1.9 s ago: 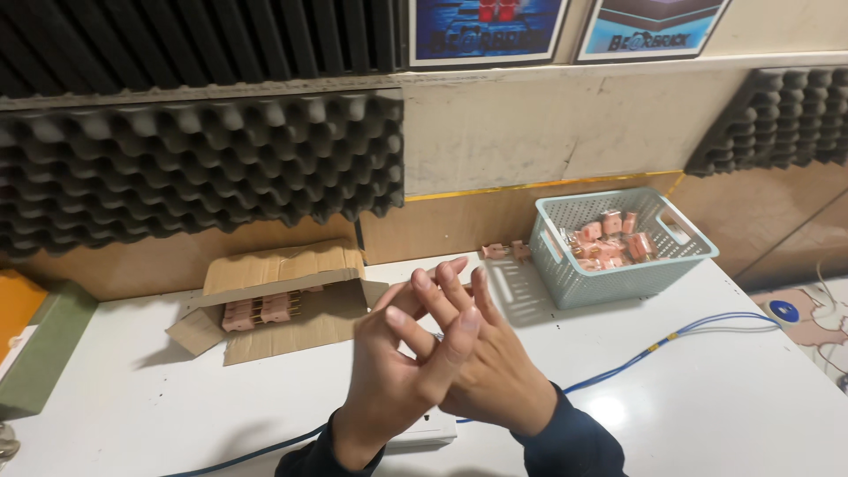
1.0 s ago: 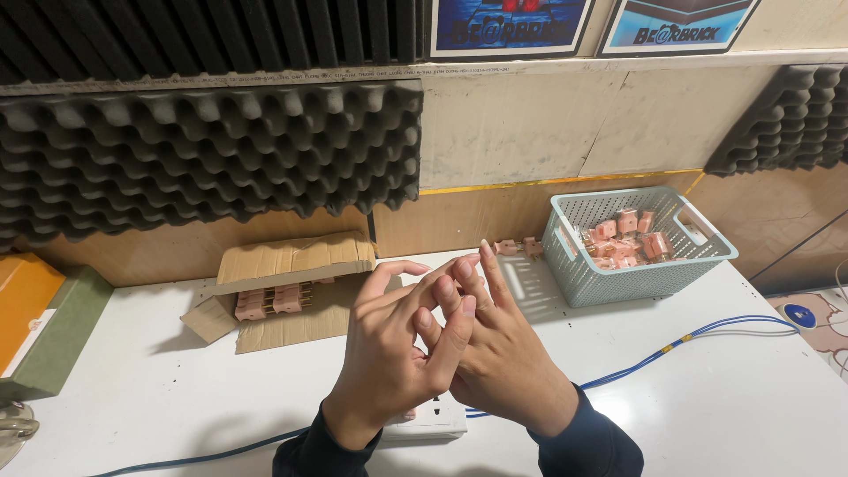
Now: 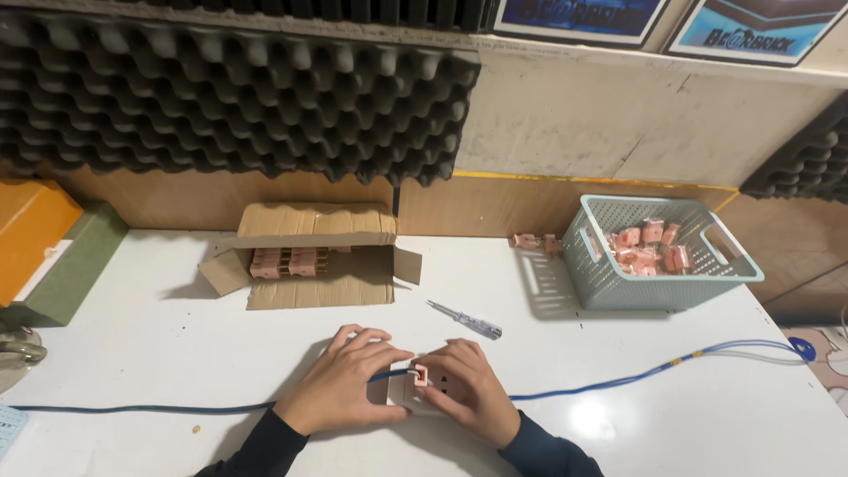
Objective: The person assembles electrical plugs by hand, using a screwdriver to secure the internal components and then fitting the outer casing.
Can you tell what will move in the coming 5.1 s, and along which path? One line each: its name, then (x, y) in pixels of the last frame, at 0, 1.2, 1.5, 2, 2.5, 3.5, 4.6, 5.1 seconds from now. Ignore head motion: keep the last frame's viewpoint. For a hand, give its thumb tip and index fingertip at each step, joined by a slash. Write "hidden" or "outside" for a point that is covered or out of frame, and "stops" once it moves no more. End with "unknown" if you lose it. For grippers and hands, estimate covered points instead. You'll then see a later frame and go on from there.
pink plug with dark blue cable: (420, 379) (454, 375) (451, 378) stops
clear-handled tester screwdriver: (466, 321) (466, 321) (466, 321) (466, 321) (457, 313) (451, 305) stops
left hand: (406, 415)/(410, 360) (411, 419)/(408, 362) (411, 420)/(408, 365) (411, 419)/(407, 366) (409, 308)/(409, 285) (385, 286)/(385, 286) stops
right hand: (417, 388)/(413, 366) (448, 383)/(450, 368) (448, 385)/(445, 372) (455, 390)/(449, 364) (463, 324)/(468, 309) (459, 315)/(461, 305) stops

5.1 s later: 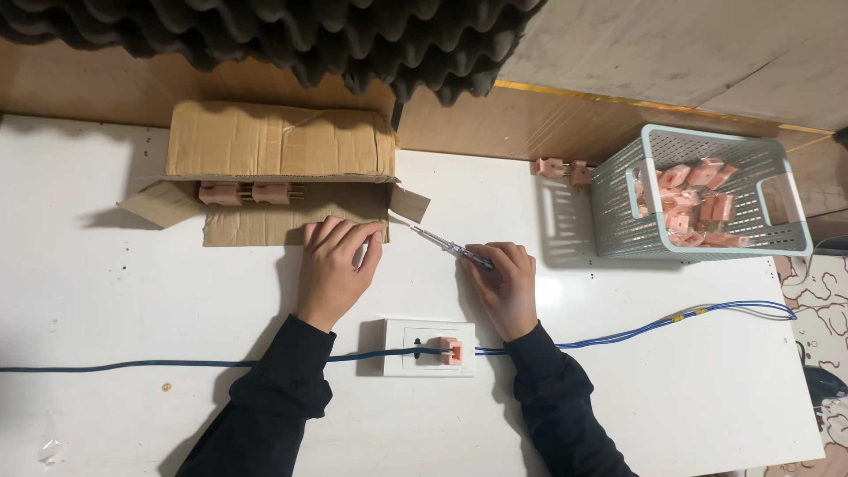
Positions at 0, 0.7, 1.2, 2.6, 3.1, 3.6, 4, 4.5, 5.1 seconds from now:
right hand: (466, 262)/(468, 250) (466, 264)/(469, 252) (465, 265)/(470, 251) (465, 262)/(470, 250) (466, 264)/(470, 250) (465, 265)/(472, 249) (465, 265)/(472, 249) (465, 266)/(475, 245) (474, 258)/(482, 240)

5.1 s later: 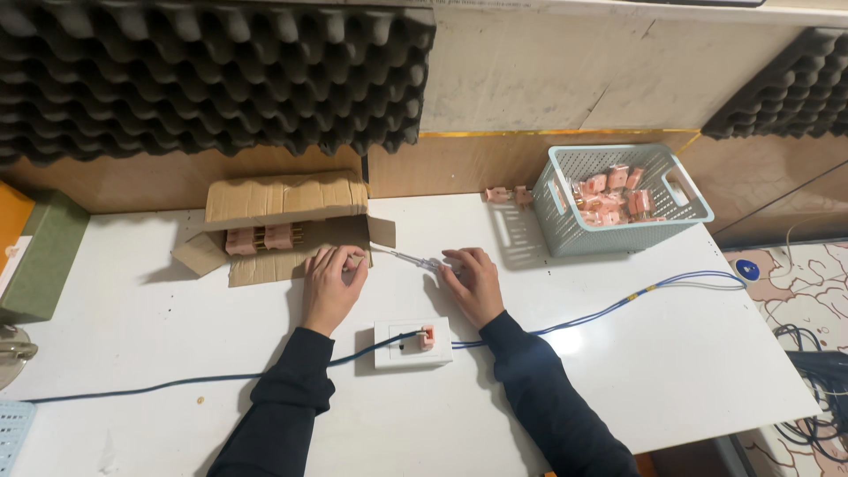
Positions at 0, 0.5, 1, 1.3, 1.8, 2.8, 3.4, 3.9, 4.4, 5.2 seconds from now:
left hand: (364, 266)/(360, 259) (373, 293)/(382, 290) (396, 309)/(393, 271) (392, 299)/(385, 298) (384, 285)/(372, 289) (332, 245)/(338, 260) (354, 266)/(353, 287) (361, 268)/(356, 285) (354, 263)/(347, 263) (406, 360)/(401, 310)

